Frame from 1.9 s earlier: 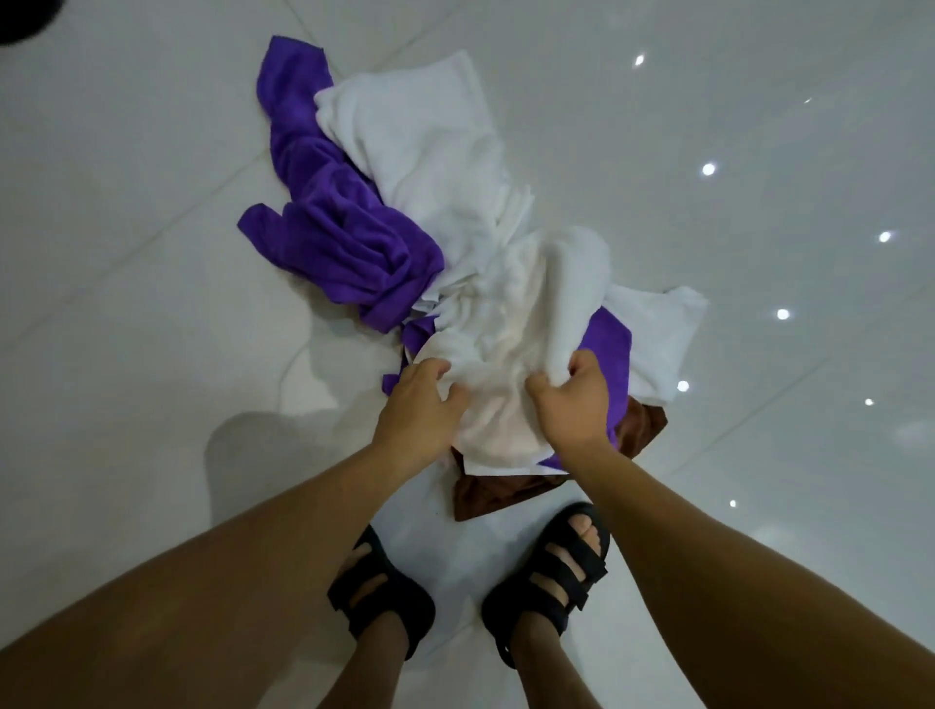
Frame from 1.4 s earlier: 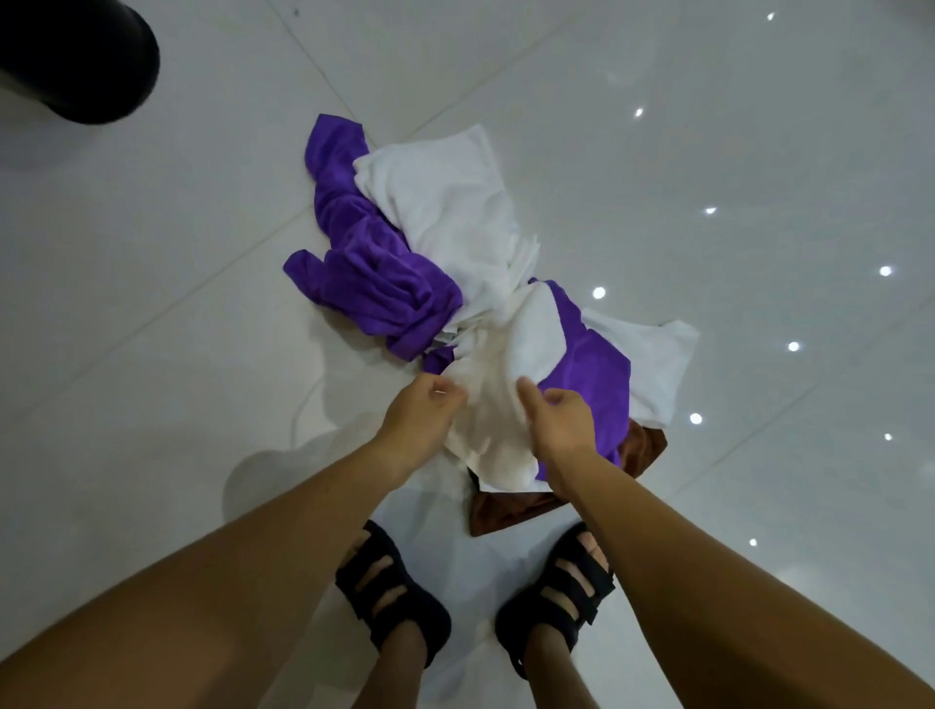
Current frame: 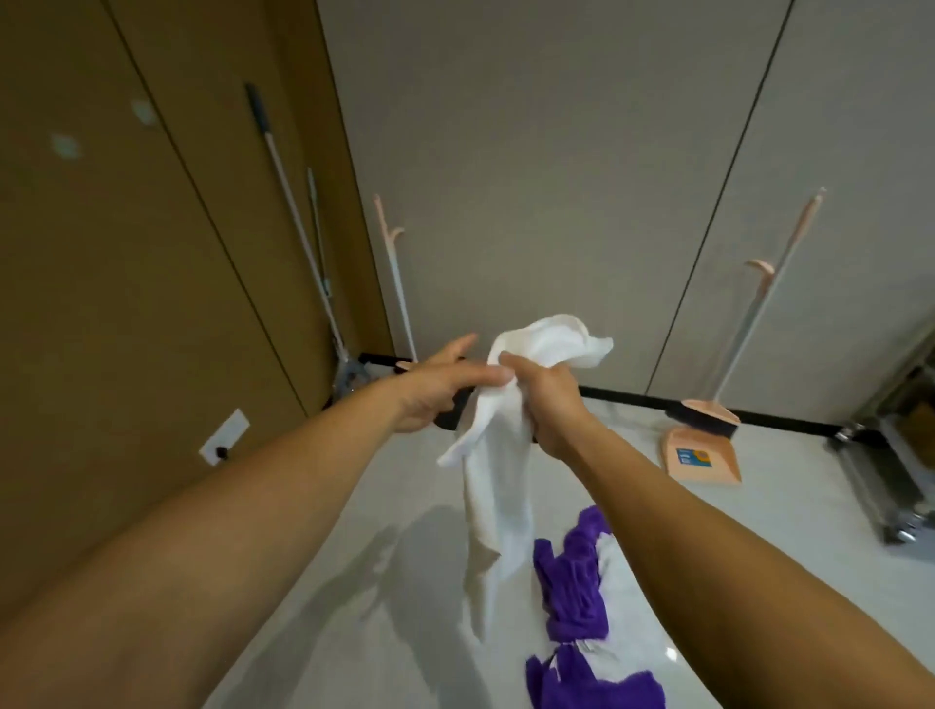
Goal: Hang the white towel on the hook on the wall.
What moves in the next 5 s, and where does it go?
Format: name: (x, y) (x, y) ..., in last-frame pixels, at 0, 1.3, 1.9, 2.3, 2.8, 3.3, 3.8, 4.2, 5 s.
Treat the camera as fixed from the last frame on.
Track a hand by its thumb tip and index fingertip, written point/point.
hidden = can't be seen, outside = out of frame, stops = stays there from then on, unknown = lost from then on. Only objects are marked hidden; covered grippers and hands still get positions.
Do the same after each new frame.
white towel: (501, 446) (108, 412) (86, 397) (26, 414) outside outside outside outside outside
left hand: (513, 380)/(491, 348) outside outside outside outside outside unknown
right hand: (498, 360)/(504, 358) (141, 287)/(125, 301) (164, 256)/(170, 242) (104, 243)/(111, 227) (63, 247)/(43, 239) outside outside outside outside

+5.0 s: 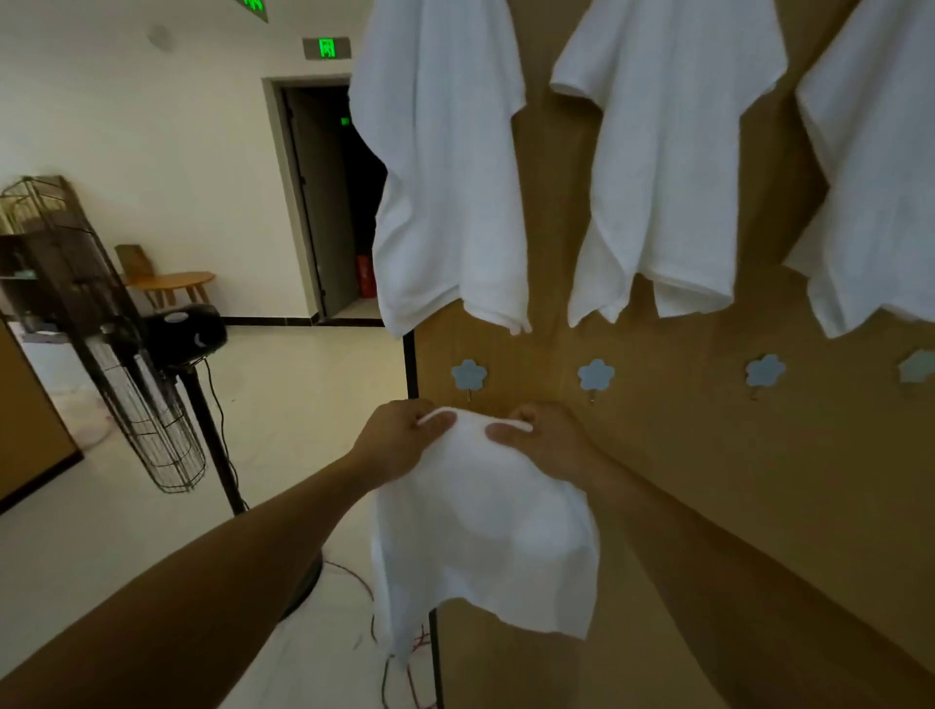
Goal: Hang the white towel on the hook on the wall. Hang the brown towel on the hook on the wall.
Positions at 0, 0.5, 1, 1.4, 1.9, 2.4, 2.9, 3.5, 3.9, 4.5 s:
white towel: (485, 526) (480, 503) (470, 525) (466, 518) (482, 524) (476, 514) (490, 528) stops
left hand: (449, 408)/(443, 431) (441, 388)/(433, 416) (454, 429)/(436, 443) (452, 453)/(444, 430) (467, 485)/(466, 476) (454, 504)/(437, 492) (479, 529)/(463, 460) outside unknown
right hand: (483, 426)/(501, 433) (485, 387)/(497, 400) (487, 423)/(501, 427) (469, 462)/(483, 436) (487, 476)/(487, 454) (469, 503)/(496, 484) (524, 546)/(579, 505) unknown

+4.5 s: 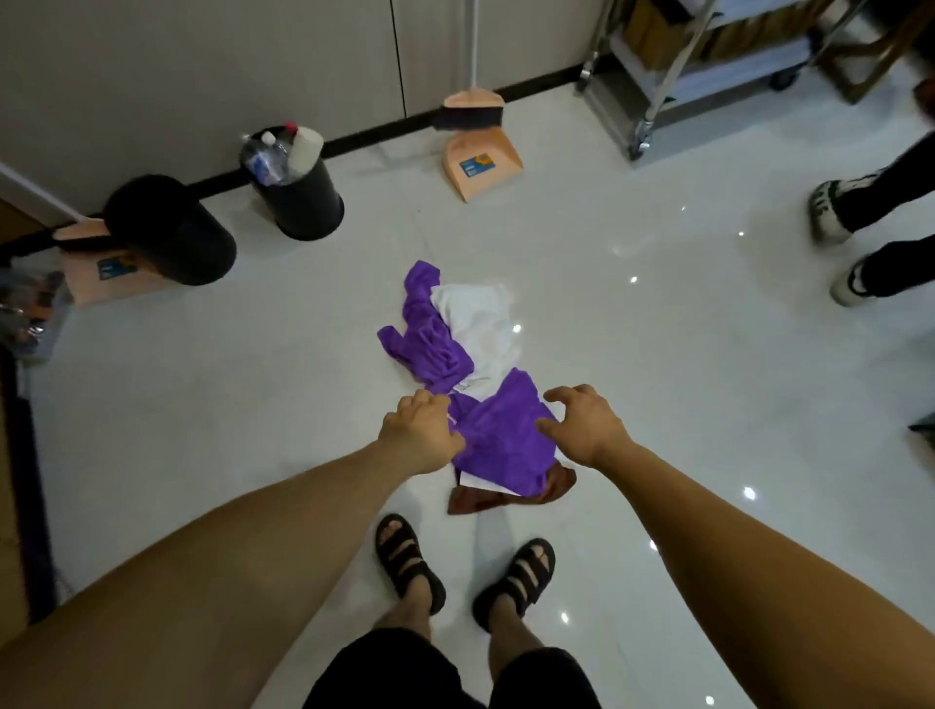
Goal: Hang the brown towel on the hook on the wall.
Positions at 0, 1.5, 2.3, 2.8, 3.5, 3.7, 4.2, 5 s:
brown towel: (508, 497) (546, 429) (298, 504) outside hidden hidden hidden hidden
left hand: (461, 433)/(443, 404) (544, 453)/(541, 431) (265, 240)/(319, 216) outside unknown
right hand: (536, 421)/(548, 395) (561, 406)/(557, 417) (347, 417)/(316, 321) unknown

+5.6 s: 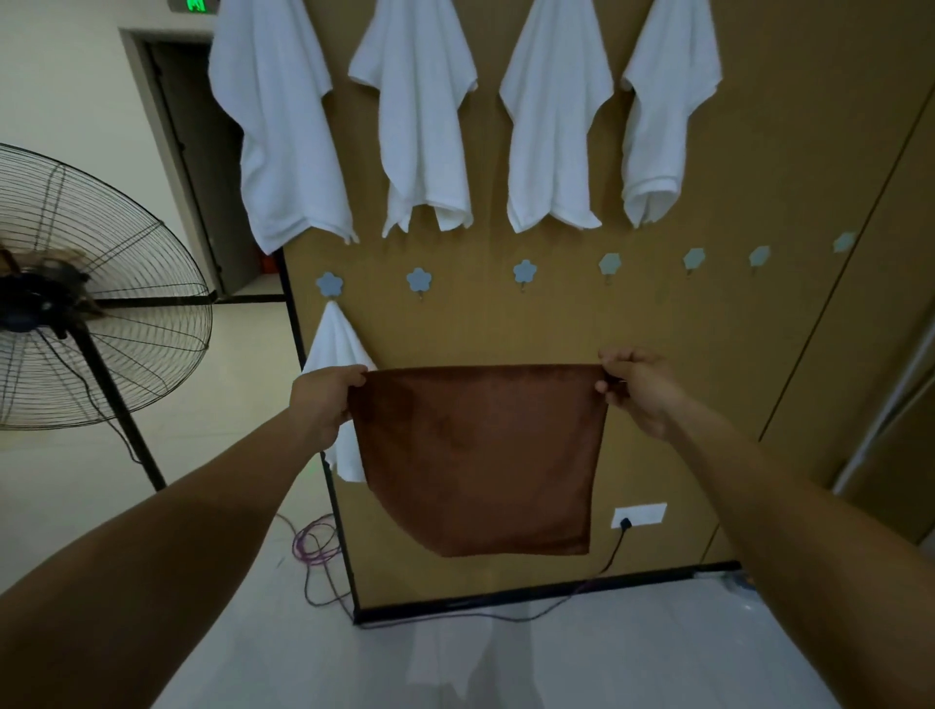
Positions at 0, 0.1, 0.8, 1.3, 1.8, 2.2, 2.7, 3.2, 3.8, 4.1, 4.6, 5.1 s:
brown towel: (485, 456) (474, 459) (436, 447) (435, 452) (452, 463) (447, 435) (429, 388) (435, 411) (434, 408) (434, 409) (430, 411) (423, 399)
left hand: (365, 379)/(366, 375) (355, 373)/(351, 380) (289, 385)/(290, 362) (280, 382)/(278, 374) (332, 351)/(339, 341) (430, 339)/(415, 354) (399, 279)/(398, 298) (406, 326)/(402, 339) (432, 339)/(420, 326) (411, 346)/(415, 347) (412, 387)/(416, 384) (415, 426)/(401, 411)
right hand: (605, 362)/(599, 359) (593, 361)/(585, 358) (513, 382)/(520, 362) (496, 384)/(500, 381) (511, 351)/(495, 342) (464, 336)/(472, 340) (442, 280)/(449, 289) (432, 311)/(444, 319) (427, 330)/(431, 310) (436, 337)/(433, 331) (431, 374)/(438, 368) (435, 403)/(452, 388)

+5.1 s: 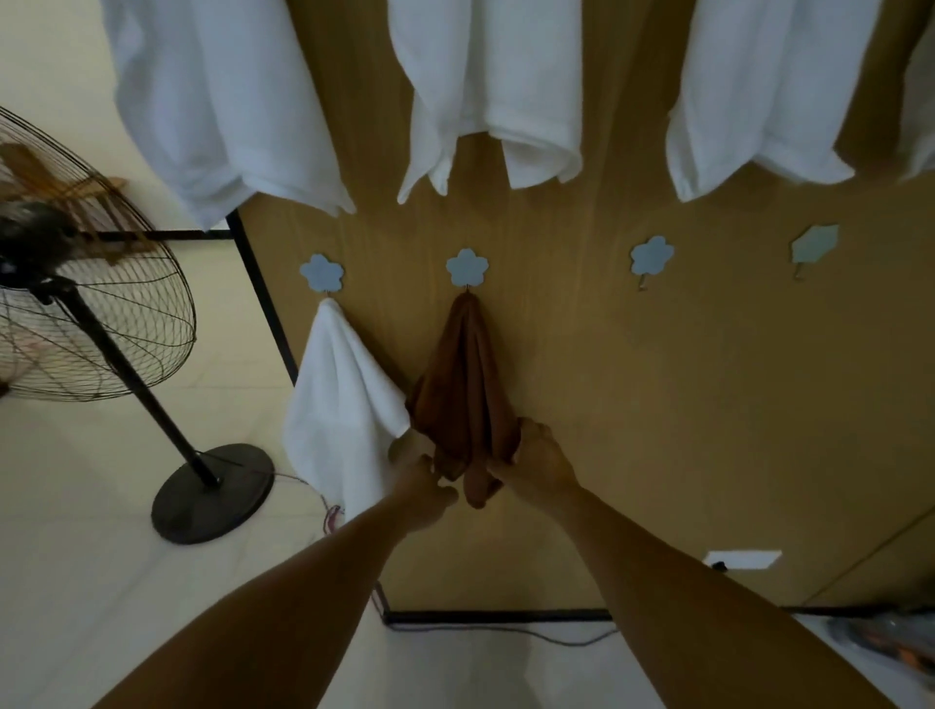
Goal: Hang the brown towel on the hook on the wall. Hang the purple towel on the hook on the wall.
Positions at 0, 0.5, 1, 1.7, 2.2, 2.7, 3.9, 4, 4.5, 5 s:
left hand: (452, 491)/(432, 457) (504, 615)/(497, 549) outside unknown
right hand: (484, 463)/(510, 431) (545, 643)/(605, 592) unknown

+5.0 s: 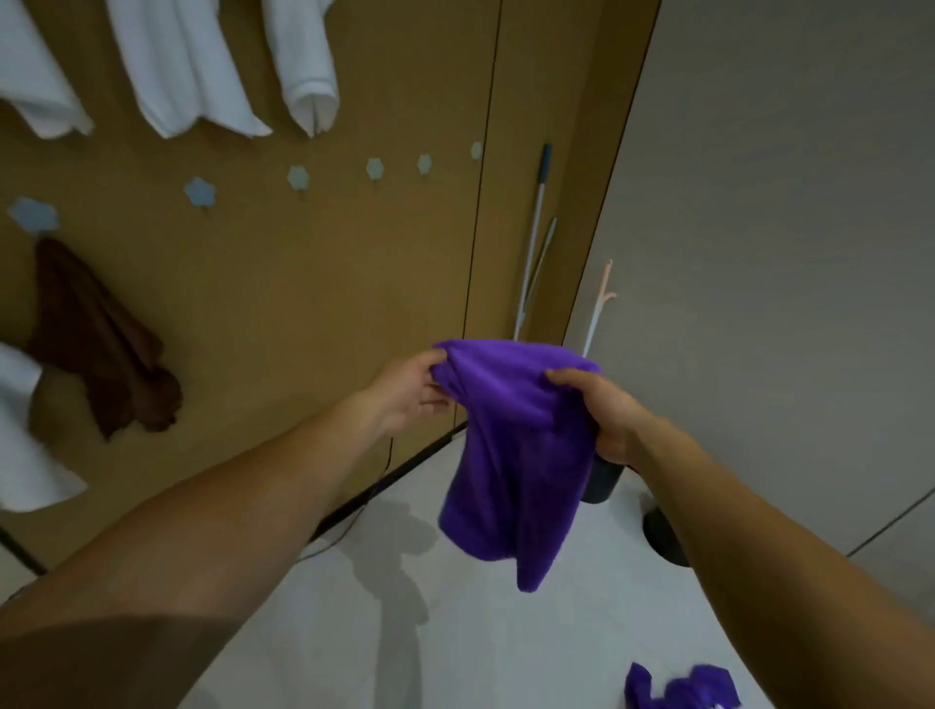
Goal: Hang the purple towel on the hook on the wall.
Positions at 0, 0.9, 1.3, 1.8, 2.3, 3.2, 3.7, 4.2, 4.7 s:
purple towel: (519, 446) (385, 391) (368, 395) (382, 420) (386, 405) (298, 352) (261, 309) (262, 293) (229, 270)
left hand: (448, 355)/(457, 366) (260, 316)/(264, 314) (244, 335)/(243, 338) (245, 359)/(249, 353) (255, 346)/(276, 345) (194, 305)/(186, 308) (155, 264)/(185, 259) (226, 235)/(223, 249) (172, 200)/(160, 209)
right hand: (540, 379)/(536, 388) (500, 328)/(494, 327) (473, 307)/(468, 299) (471, 316)/(461, 313) (437, 340)/(435, 327) (359, 289)/(370, 302) (323, 252)/(303, 253) (245, 225)/(246, 231) (217, 200)/(226, 207)

